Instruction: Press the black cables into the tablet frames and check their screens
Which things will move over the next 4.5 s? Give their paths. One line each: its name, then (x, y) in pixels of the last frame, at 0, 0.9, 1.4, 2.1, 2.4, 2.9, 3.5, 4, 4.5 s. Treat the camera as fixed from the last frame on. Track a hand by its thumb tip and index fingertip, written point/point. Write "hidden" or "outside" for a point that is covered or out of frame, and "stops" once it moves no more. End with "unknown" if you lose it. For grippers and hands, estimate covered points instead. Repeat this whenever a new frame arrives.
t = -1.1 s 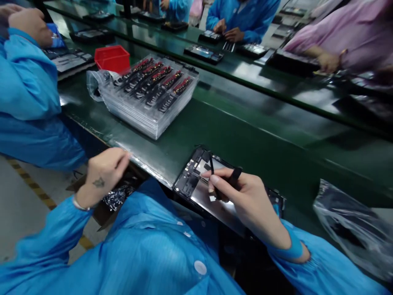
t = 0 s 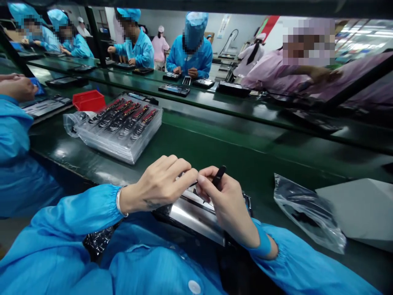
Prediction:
black tweezers: (217, 177) (214, 191) (217, 187) (223, 179) (235, 178) (222, 181) (245, 196) (248, 197) (246, 199)
thin black flex cable: (196, 182) (183, 206) (187, 198) (192, 185) (205, 170) (191, 159) (212, 185) (217, 187) (216, 190)
left hand: (192, 178)/(191, 177) (110, 162)/(111, 162) (99, 188)/(105, 187) (184, 198)/(176, 186) (197, 173)/(187, 179) (193, 160)/(193, 164) (185, 172)/(181, 175) (190, 175)/(188, 176) (196, 187)/(203, 184)
right hand: (196, 174)/(198, 181) (191, 189)/(193, 195) unknown

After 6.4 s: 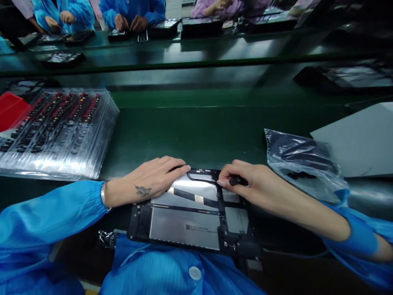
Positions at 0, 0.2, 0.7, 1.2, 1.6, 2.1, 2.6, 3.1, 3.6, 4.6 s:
left hand: (171, 178)/(188, 168) (175, 175)/(189, 168) (176, 180)/(191, 172) (176, 184)/(189, 176) (176, 186)/(190, 176) (176, 185)/(190, 176) (176, 184)/(190, 177) (176, 185)/(190, 176) stops

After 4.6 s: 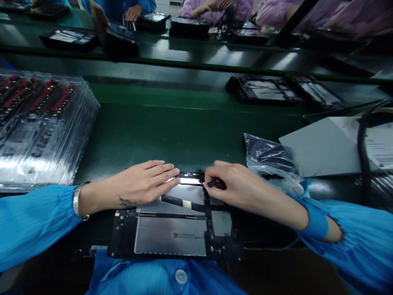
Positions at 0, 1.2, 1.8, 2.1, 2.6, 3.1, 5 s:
open black tablet frame: (176, 216) (177, 212) (174, 207) (173, 207) (171, 227) hidden (161, 241)
black tweezers: (216, 184) (330, 216) outside outside (170, 288) hidden hidden
thin black flex cable: (190, 184) (181, 210) stops
left hand: (164, 193)/(178, 180) (182, 186)/(192, 180) (175, 169)/(172, 170) (174, 166)/(170, 167) (182, 174)/(172, 169) unknown
right hand: (209, 184)/(209, 188) (283, 189)/(243, 186) outside/(141, 269) outside/(143, 274) outside/(141, 282) unknown

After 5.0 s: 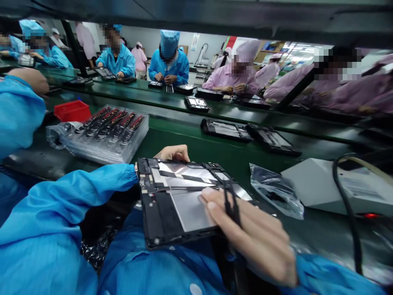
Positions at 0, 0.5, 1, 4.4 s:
open black tablet frame: (190, 197) (200, 197) (196, 193) (196, 193)
black tweezers: hidden (205, 212) (201, 223) (313, 202)
left hand: (193, 171)/(187, 163) (160, 166)/(160, 164) (160, 173)/(160, 166) (188, 163)/(194, 163)

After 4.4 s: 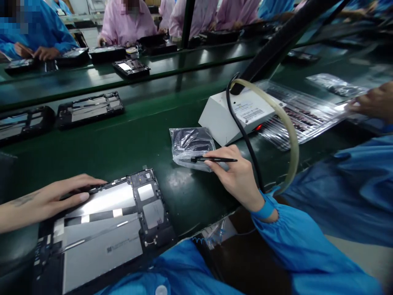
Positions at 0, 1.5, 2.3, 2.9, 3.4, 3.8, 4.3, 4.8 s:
black tweezers: (215, 159) (259, 166) outside (155, 198) (119, 182) (116, 189) stops
left hand: (87, 192)/(102, 181) (100, 174)/(114, 164) outside (90, 202)/(100, 190) (94, 213)/(105, 202) stops
right hand: (206, 159)/(203, 158) (242, 164)/(236, 160) outside (139, 210)/(144, 192) (109, 190)/(115, 189) (106, 196)/(109, 198) (108, 195)/(109, 196) (109, 194)/(110, 195)

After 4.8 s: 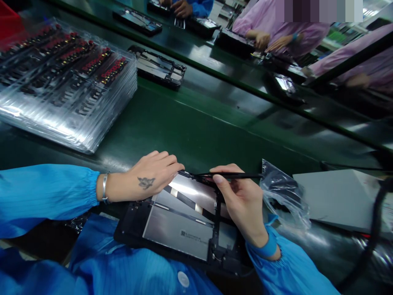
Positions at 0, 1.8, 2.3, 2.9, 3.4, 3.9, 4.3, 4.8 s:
black tweezers: (230, 175) hidden hidden (219, 184) (204, 177) (202, 177) (179, 219) hidden
thin black flex cable: hidden hidden hidden hidden (185, 152) (177, 152) (145, 201) hidden
left hand: (174, 173)/(180, 170) (115, 83)/(118, 85) (101, 60)/(102, 57) (112, 41)/(124, 54) (176, 207)/(181, 198) (179, 175)/(169, 173) (89, 205)/(94, 210) (53, 207)/(48, 207)

